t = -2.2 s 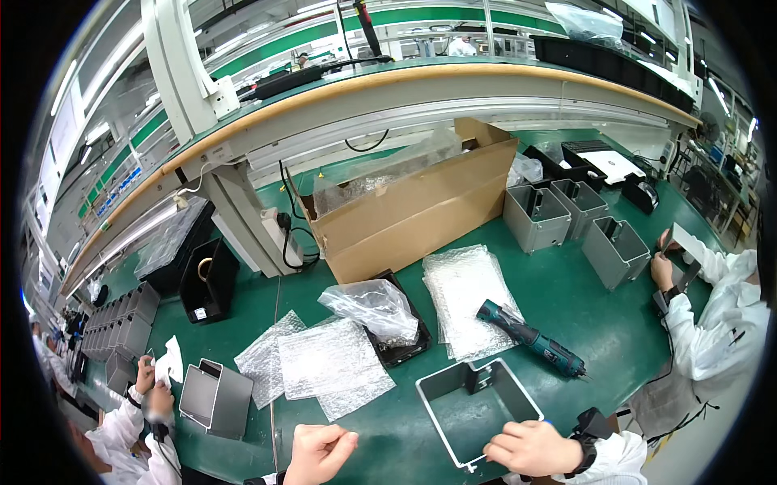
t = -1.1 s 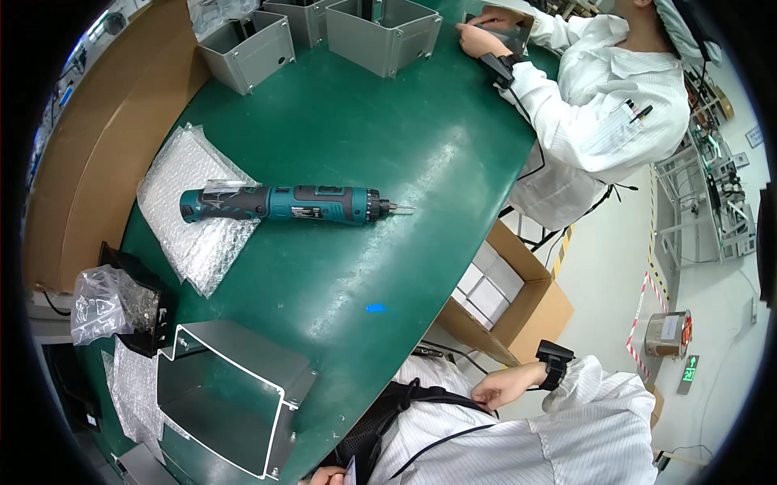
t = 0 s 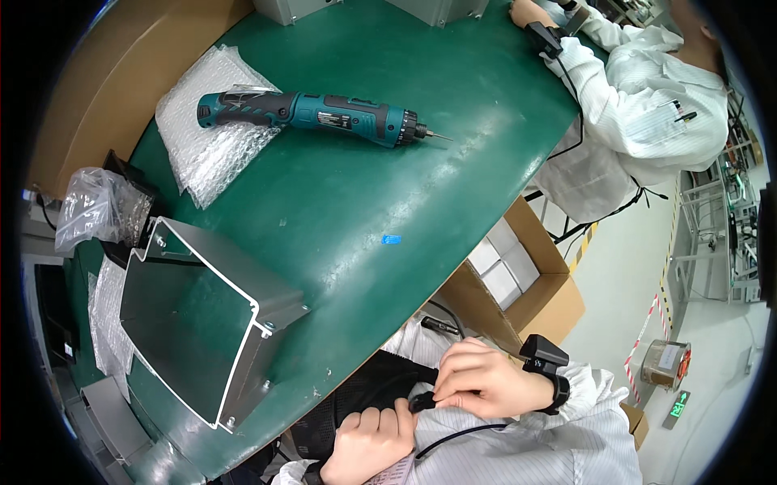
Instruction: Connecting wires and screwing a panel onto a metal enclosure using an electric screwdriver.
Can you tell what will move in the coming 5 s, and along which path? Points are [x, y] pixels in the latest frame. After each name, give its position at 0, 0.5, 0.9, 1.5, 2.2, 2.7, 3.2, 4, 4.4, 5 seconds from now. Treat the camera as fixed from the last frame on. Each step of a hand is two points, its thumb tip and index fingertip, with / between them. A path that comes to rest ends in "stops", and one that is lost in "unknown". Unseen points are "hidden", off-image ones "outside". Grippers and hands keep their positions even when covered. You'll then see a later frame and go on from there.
bundled black cable: [424, 401] [438, 390] [427, 396] [433, 388] [458, 430] [433, 420] [440, 398] [444, 387] [450, 395] [435, 409]
left hand: [408, 415]/[397, 411] [417, 417]/[400, 418] [414, 415]/[398, 416] [409, 413]/[395, 414] [415, 438]/[409, 430] [422, 428]/[403, 425] [418, 418]/[398, 421] [406, 413]/[405, 394] [412, 421]/[412, 403] [419, 420]/[413, 404]
right hand: [441, 407]/[445, 397] [481, 458]/[474, 455] [448, 420]/[444, 410] [447, 424]/[454, 410] [450, 428]/[420, 431] [457, 417]/[435, 422] [460, 424]/[466, 402] [540, 382]/[532, 385] [481, 398]/[463, 363] [468, 413]/[448, 412]

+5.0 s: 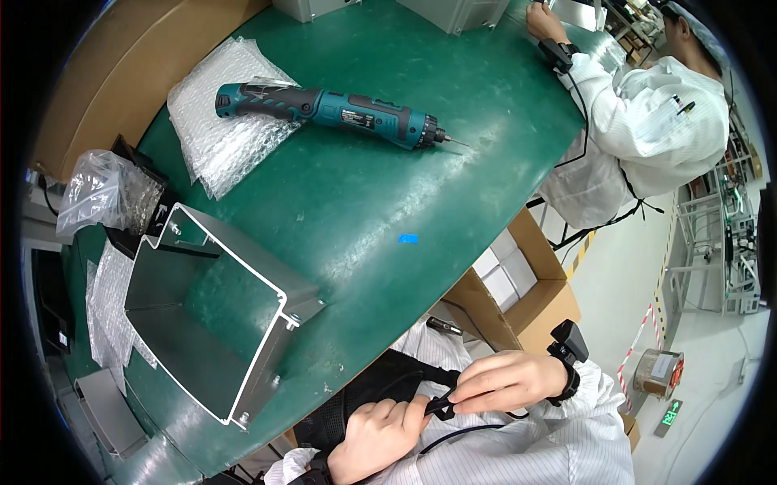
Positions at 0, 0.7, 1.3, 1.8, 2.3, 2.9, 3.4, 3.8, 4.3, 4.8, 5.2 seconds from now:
bundled black cable: [442, 405] [446, 397] [442, 392] [453, 410] [433, 408] [401, 434] hidden hidden hidden hidden hidden
left hand: [424, 418]/[419, 401] [417, 419]/[410, 402] [419, 416]/[417, 400] [422, 418]/[418, 421] [327, 481]/[308, 475] unknown
right hand: [475, 408]/[456, 407] [480, 373]/[477, 373] [452, 434]/[450, 436] [435, 406]/[440, 397] [468, 395]/[441, 388] [519, 260]/[497, 219] [367, 161]/[345, 96] [344, 192]/[322, 129] [350, 438]/[342, 425] outside [404, 221]/[413, 205]

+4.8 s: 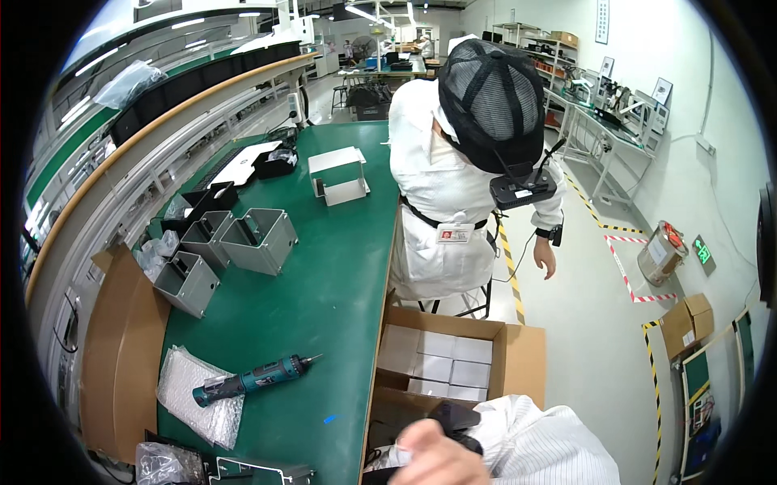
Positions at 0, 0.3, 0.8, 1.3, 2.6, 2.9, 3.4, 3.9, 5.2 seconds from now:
grey metal enclosure: [260, 473] [260, 473] [260, 473] [260, 473] [260, 473] [260, 473] [260, 473] [260, 473] outside
right hand: outside [325, 415]/[324, 405] [319, 416]/[323, 408] [324, 414]/[328, 412] [330, 417]/[332, 413] [328, 414]/[331, 411] [327, 415]/[332, 413] [331, 415]/[333, 413] [334, 414]/[337, 413]

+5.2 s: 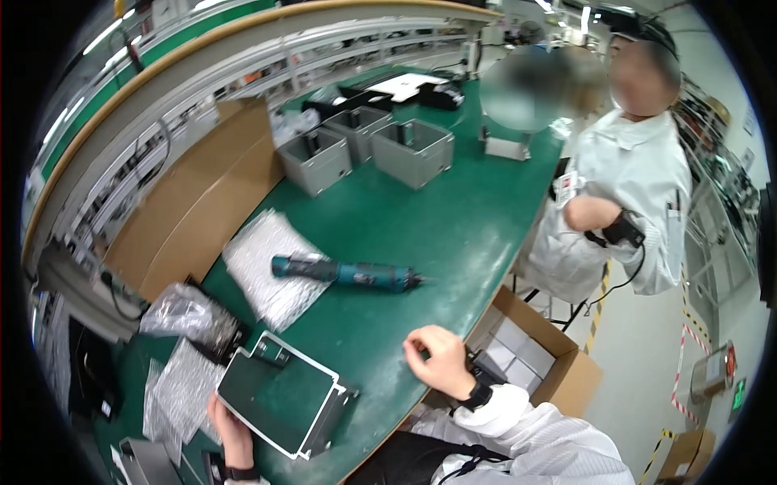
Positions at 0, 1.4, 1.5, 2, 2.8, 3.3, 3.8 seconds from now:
bundled black cable: hidden [445, 475] [445, 475] outside [505, 458] [475, 469] outside
left hand: [219, 391]/[225, 390] outside outside outside outside outside outside
right hand: [408, 343]/[412, 343] [432, 457]/[390, 464] [430, 460]/[396, 465] outside [514, 450]/[513, 442] [551, 444]/[544, 457] [558, 469]/[539, 476]

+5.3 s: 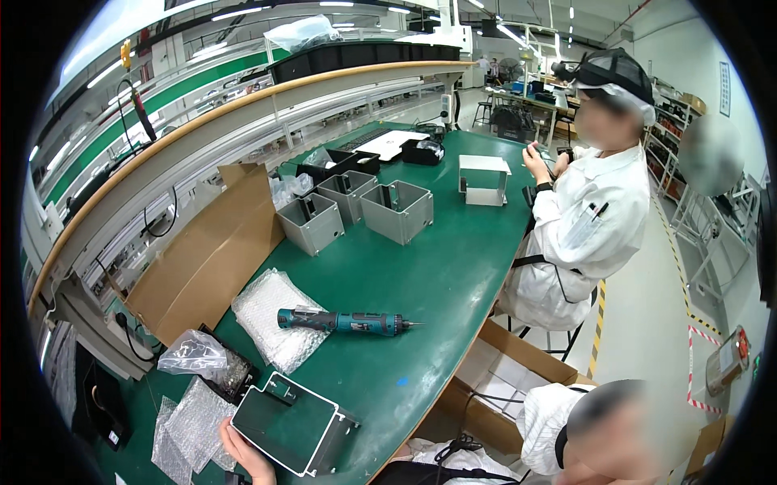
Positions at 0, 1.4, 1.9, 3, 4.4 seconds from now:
grey metal enclosure: [291, 424] [291, 427] [253, 414] stops
teal electric screwdriver: [345, 323] [345, 323] [352, 321] [363, 280] [363, 280]
left hand: [224, 429]/[222, 420] [231, 430]/[239, 425] [247, 428]/[261, 434] [231, 427]/[247, 431] [115, 433]/[135, 442]
right hand: outside [443, 472]/[429, 466] [259, 347]/[254, 339] [306, 321]/[315, 297] [314, 314]/[321, 304]

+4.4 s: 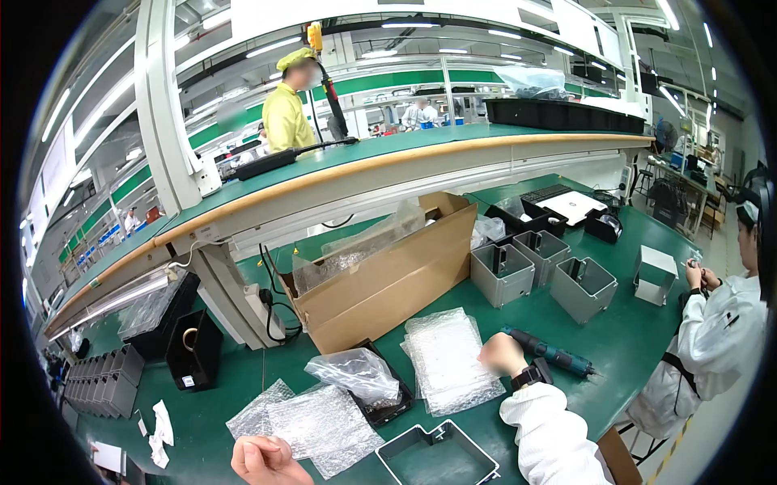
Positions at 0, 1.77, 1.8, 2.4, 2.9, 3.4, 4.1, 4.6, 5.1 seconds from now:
flat metal panel: [452, 360] [403, 408] [406, 408] [476, 340] [451, 381] [435, 408] [418, 429] [442, 467] [449, 473]
bubble wrap sleeve: [452, 360] [394, 409] [396, 411] [336, 386] [302, 399] [317, 429] stops
left hand: [243, 438]/[270, 453] [332, 445]/[332, 430] [336, 448]/[334, 431] [274, 401]/[280, 420] [253, 395]/[217, 389] [403, 443]/[401, 417] [379, 453]/[393, 446] outside/[399, 470] outside/[410, 477]
right hand: [476, 360]/[485, 353] [503, 401]/[481, 394] [503, 397]/[478, 390] [521, 331]/[514, 343] [502, 354]/[499, 369] [486, 398]/[472, 400] [462, 465]/[424, 401] [479, 484]/[437, 443] outside/[438, 457]

